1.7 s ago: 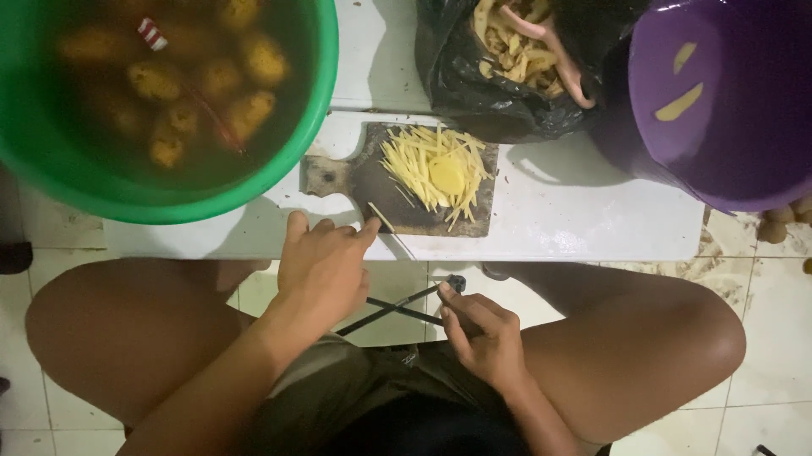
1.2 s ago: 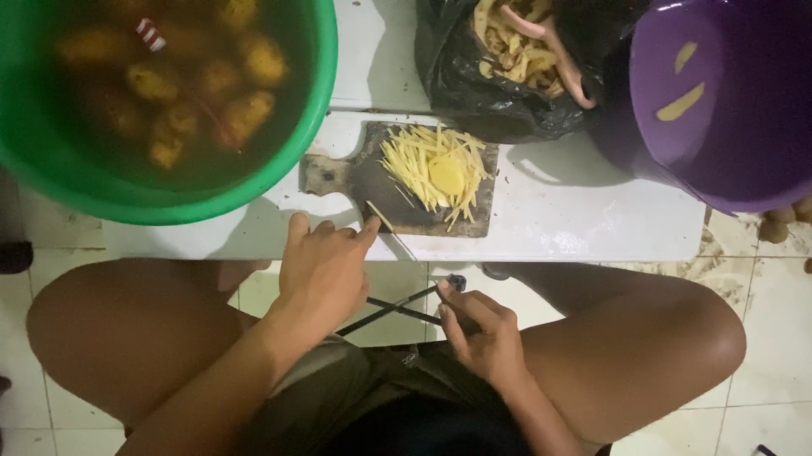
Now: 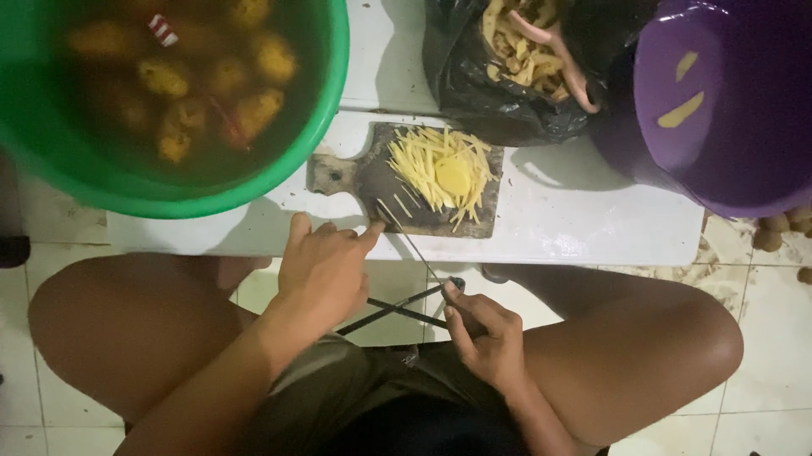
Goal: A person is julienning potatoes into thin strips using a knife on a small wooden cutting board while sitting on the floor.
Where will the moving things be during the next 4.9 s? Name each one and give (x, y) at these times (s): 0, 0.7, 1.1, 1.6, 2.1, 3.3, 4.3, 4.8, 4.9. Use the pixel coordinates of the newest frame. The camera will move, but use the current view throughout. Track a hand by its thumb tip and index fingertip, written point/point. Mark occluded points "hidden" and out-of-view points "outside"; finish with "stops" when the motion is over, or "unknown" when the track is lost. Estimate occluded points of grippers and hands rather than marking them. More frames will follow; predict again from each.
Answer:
kitchen knife: (424, 261) (420, 262) (421, 261) (423, 259) (433, 251) (430, 280) (534, 248) (530, 150) (528, 152)
narrow potato sliver: (382, 219) (383, 218) (384, 217) (387, 211) (397, 194) (412, 197) (412, 197) hidden hidden
left hand: (353, 271)/(371, 220) (356, 271)/(368, 222) (349, 265)/(370, 222) (348, 268)/(368, 219) (351, 260)/(373, 211) (362, 239)/(384, 183) (390, 214)/(396, 185) (449, 179)/(455, 167) (444, 177)/(459, 162)
right hand: (449, 311)/(446, 286) (446, 313)/(442, 286) (446, 312)/(443, 288) (453, 315)/(449, 294) (456, 296)/(448, 286) (457, 319)/(454, 295) (549, 300)/(546, 273) (546, 208)/(548, 177) (552, 216)/(555, 191)

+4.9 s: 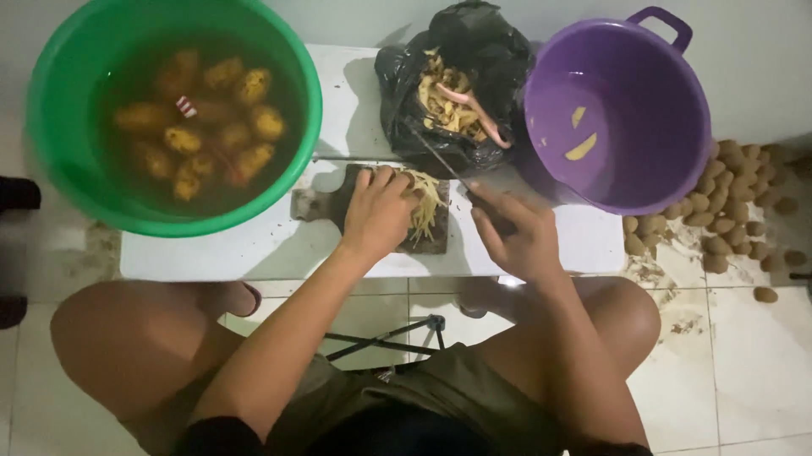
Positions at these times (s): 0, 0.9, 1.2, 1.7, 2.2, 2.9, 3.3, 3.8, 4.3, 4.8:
kitchen knife: (449, 170) (492, 163) (494, 164) (401, 243) (391, 243) (393, 234) (395, 234) (387, 246) stops
small round potato slice: (418, 205) (418, 202) (414, 204) (336, 222) (342, 226) (350, 229) (355, 231) stops
left hand: (407, 210)/(416, 198) (416, 212)/(417, 196) (420, 206)/(420, 203) (336, 229)/(330, 223) (339, 231)/(335, 228) (344, 232)/(338, 243) (342, 234)/(342, 245) (350, 231)/(348, 236) (355, 231)/(348, 247) (351, 236)/(359, 235)
right hand: (476, 212)/(472, 192) (510, 195)/(507, 177) (512, 198)/(508, 178) (425, 277)/(416, 253) (415, 281)/(409, 256) (418, 270)/(411, 250) (423, 269)/(415, 247) (422, 289)/(412, 265) (413, 286)/(401, 266) (413, 282)/(399, 264)

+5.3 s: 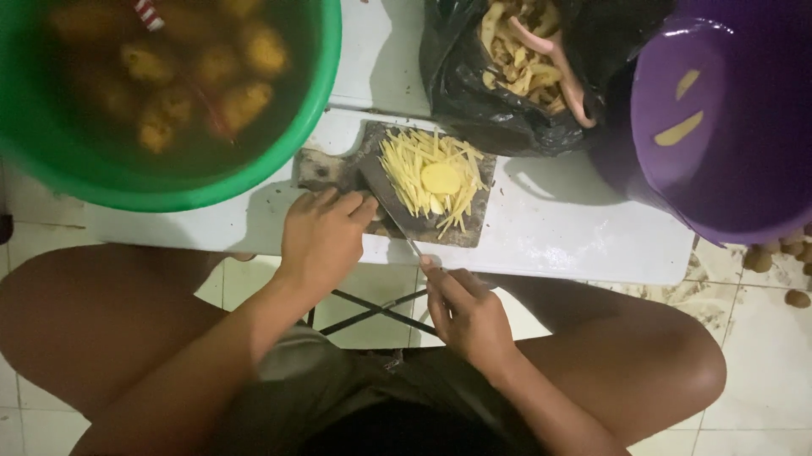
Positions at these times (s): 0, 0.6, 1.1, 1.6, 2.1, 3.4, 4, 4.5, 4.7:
kitchen knife: (406, 236) (417, 242) (404, 241) (401, 237) (401, 236) (410, 245) (411, 248) (423, 249) (418, 249)
left hand: (360, 209)/(376, 200) (346, 221)/(366, 198) (355, 209)/(370, 203) (356, 213)/(371, 202) (353, 211)/(368, 202) (346, 218)/(364, 200) stops
right hand: (431, 283)/(422, 271) (448, 295)/(440, 266) (430, 286)/(418, 270) (429, 284)/(418, 270) (427, 283)/(418, 272) (446, 303)/(437, 273) (444, 305)/(434, 275) (454, 311)/(449, 282) (448, 306)/(443, 284)

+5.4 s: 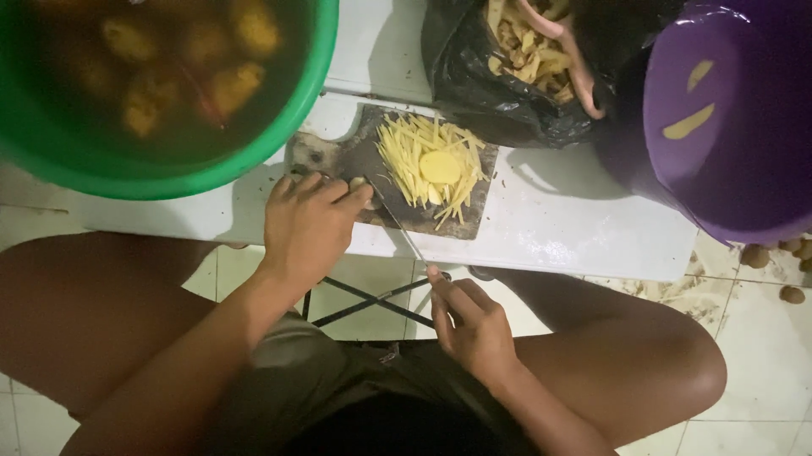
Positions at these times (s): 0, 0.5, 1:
kitchen knife: (409, 239) (430, 242) (410, 241)
right hand: (441, 299)/(432, 266) (461, 307)/(456, 282) (441, 298)/(435, 274)

